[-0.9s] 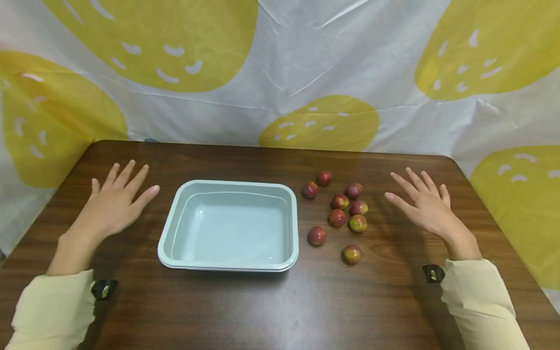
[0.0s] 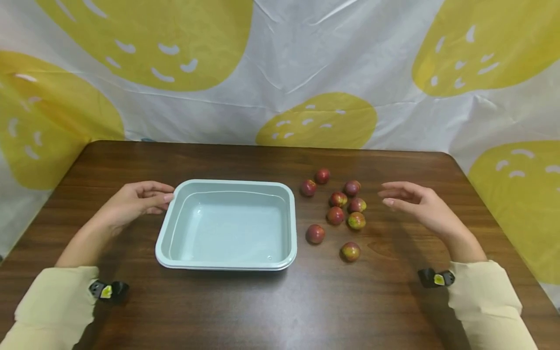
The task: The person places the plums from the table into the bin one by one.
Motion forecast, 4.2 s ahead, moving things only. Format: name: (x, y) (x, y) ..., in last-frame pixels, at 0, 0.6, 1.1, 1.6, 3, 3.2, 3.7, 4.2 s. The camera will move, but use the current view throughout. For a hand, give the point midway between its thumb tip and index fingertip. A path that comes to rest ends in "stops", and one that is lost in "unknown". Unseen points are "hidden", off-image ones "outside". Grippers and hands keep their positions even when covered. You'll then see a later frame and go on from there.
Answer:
red and yellow plum: (350, 252) (350, 252) (350, 252) (349, 251) (344, 188) (335, 181) (310, 172) (282, 179)
right hand: (382, 192) (365, 220) (358, 236) (353, 242) (348, 183) (340, 176) (316, 167) (288, 174)

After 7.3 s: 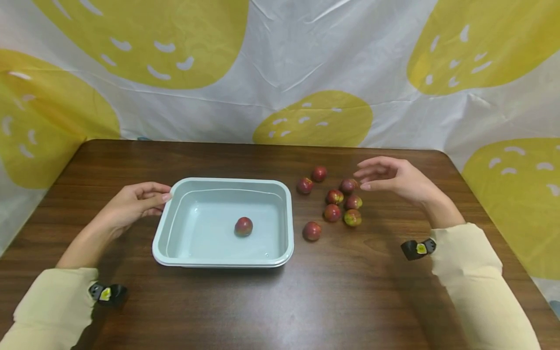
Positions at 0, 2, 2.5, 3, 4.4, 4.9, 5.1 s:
purplish-red plum: (353, 202) (353, 202) (355, 201) (360, 195) (360, 160) (357, 151) (353, 149)
right hand: (358, 176) (356, 197) (358, 196) (363, 188) (363, 156) (361, 147) (357, 145)

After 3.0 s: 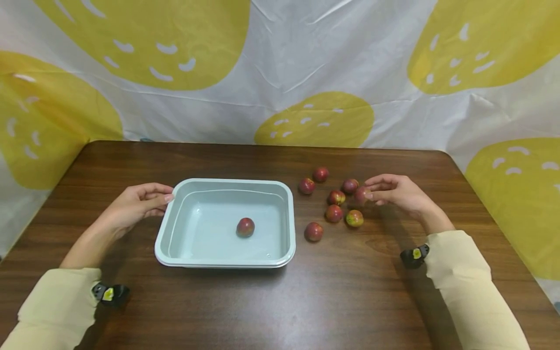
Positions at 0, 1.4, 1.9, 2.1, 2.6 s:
purplish-red plum: (362, 195) (362, 160) (359, 152) (355, 150) hidden
right hand: (365, 188) (365, 157) (363, 148) (359, 146) unknown

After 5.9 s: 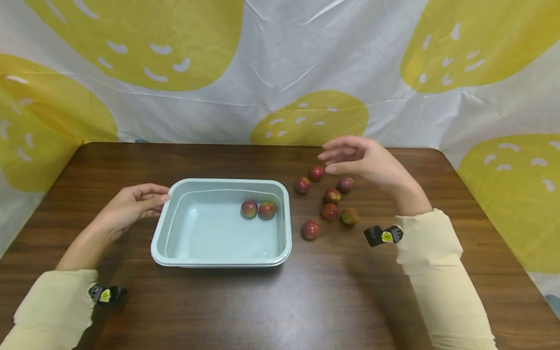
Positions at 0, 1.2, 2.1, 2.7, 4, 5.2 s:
yellow-green and red plum: (349, 216) (349, 216) (349, 216) (350, 216) (352, 211) (347, 175)
right hand: (326, 160) (353, 193) (353, 205) (352, 207) (353, 201) (350, 166)

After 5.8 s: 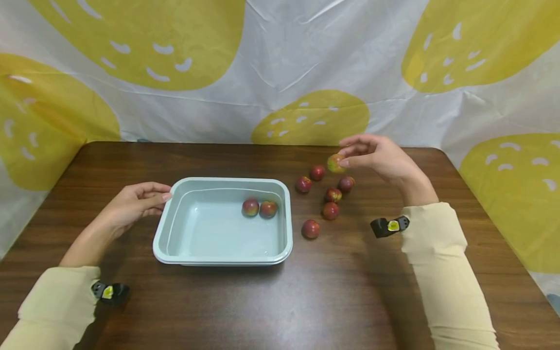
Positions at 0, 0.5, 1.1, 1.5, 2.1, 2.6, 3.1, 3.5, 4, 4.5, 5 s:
yellow-green and red plum: (336, 163) (321, 158) (297, 162) (282, 166) (266, 181) (262, 188) (251, 226) stops
right hand: (340, 155) (326, 150) (303, 154) (288, 157) (272, 171) (267, 178) (269, 177) (279, 173) (295, 170) (312, 174) (320, 188)

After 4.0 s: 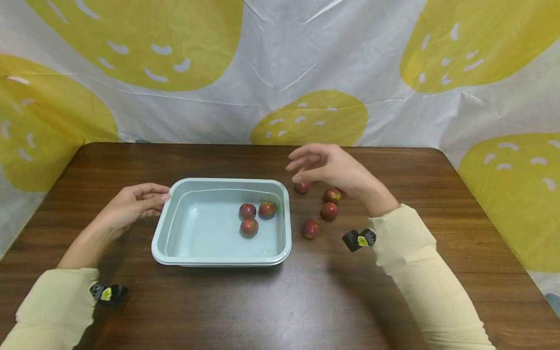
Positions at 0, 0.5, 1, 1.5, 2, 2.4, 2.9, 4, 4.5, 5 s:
red plum: (310, 229) (310, 229) (310, 229) (310, 229) (310, 229) (310, 229) (310, 229) (314, 221) (316, 205) (311, 190)
right hand: (294, 170) (311, 174) (319, 188) (320, 204) (319, 214) (317, 217) (314, 222) (319, 213) (320, 198) (316, 184)

